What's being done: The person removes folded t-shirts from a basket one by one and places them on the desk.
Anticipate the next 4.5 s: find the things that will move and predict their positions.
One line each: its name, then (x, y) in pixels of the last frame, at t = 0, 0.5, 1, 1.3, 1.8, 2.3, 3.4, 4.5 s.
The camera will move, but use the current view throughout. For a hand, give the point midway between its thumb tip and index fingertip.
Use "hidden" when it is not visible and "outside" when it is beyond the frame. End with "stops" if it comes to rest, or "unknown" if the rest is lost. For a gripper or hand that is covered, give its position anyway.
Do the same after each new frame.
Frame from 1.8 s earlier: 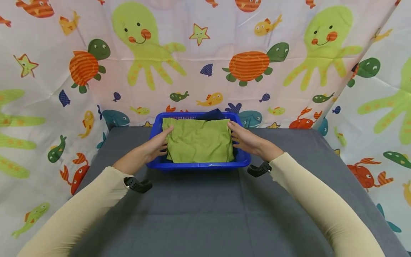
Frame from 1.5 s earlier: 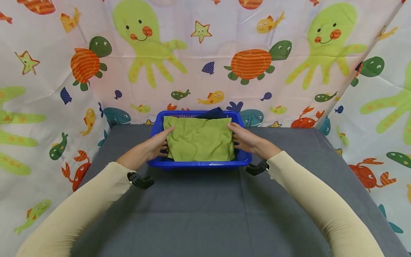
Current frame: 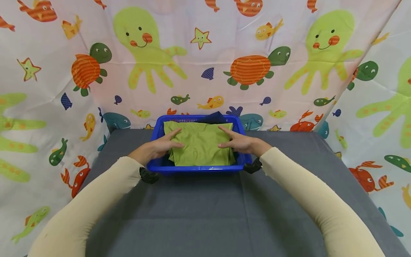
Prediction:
folded lime green t-shirt: (200, 143) (200, 144) (200, 144) (202, 143) (208, 139) (218, 132) (252, 134) (272, 134)
left hand: (185, 136) (186, 139) (187, 138) (185, 134) (188, 131) (197, 124) (230, 123) (254, 124)
right hand: (220, 136) (220, 139) (219, 139) (220, 135) (227, 127) (239, 120) (268, 122) (286, 119)

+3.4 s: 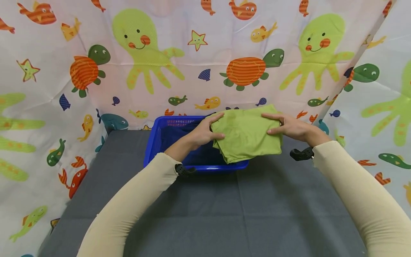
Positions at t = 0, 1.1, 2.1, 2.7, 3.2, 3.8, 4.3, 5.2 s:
folded lime green t-shirt: (247, 133) (268, 134) (276, 136) (278, 138) (278, 139) (273, 147) stops
left hand: (226, 124) (250, 125) (264, 122) unknown
right hand: (264, 123) (281, 120) (290, 118) (291, 122) (290, 124) (293, 123) (290, 127) (277, 122)

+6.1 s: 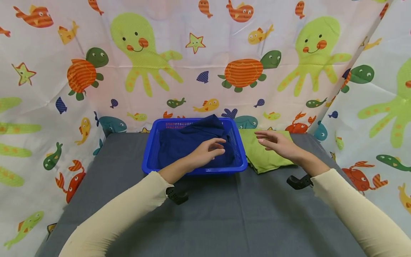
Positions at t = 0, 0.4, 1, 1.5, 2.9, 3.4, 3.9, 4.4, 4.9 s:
left hand: (227, 146) (212, 147) (189, 145) (176, 139) stops
right hand: (257, 137) (245, 140) (231, 143) (220, 140) (218, 139) unknown

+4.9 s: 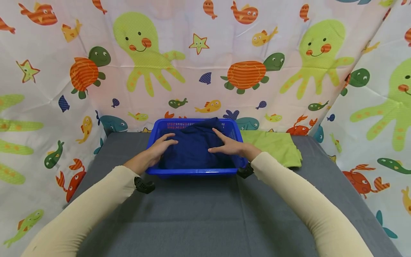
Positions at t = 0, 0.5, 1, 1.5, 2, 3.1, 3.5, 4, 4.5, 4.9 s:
folded navy blue t-shirt: (196, 146) (196, 147) (195, 147) (195, 145) (195, 144) (196, 148) (197, 143) (200, 140) (207, 134) (216, 131)
left hand: (179, 138) (182, 142) (183, 140) (181, 140) (181, 141) (183, 145) (181, 137) (181, 132) (186, 127) (193, 123)

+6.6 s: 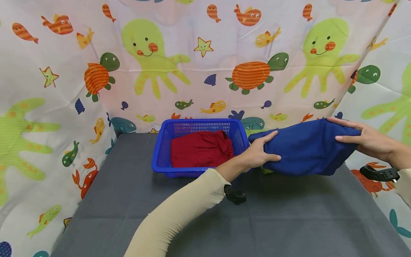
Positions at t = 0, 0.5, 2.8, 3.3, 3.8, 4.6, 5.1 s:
folded navy blue t-shirt: (305, 148) (319, 153) (335, 187) stops
left hand: (280, 143) (293, 150) (310, 190) (305, 187) (292, 185) (274, 178) (265, 176)
right hand: (330, 127) (340, 132) unknown

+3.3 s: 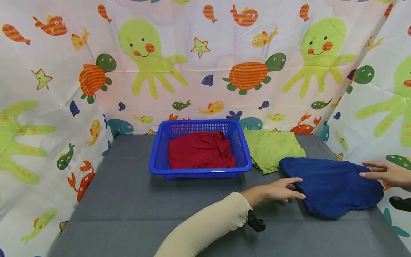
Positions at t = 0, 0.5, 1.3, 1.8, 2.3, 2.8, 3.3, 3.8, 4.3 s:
left hand: (303, 187) (291, 185) (272, 179) (263, 176) (245, 167) (225, 162) (208, 156) (194, 149) (187, 145)

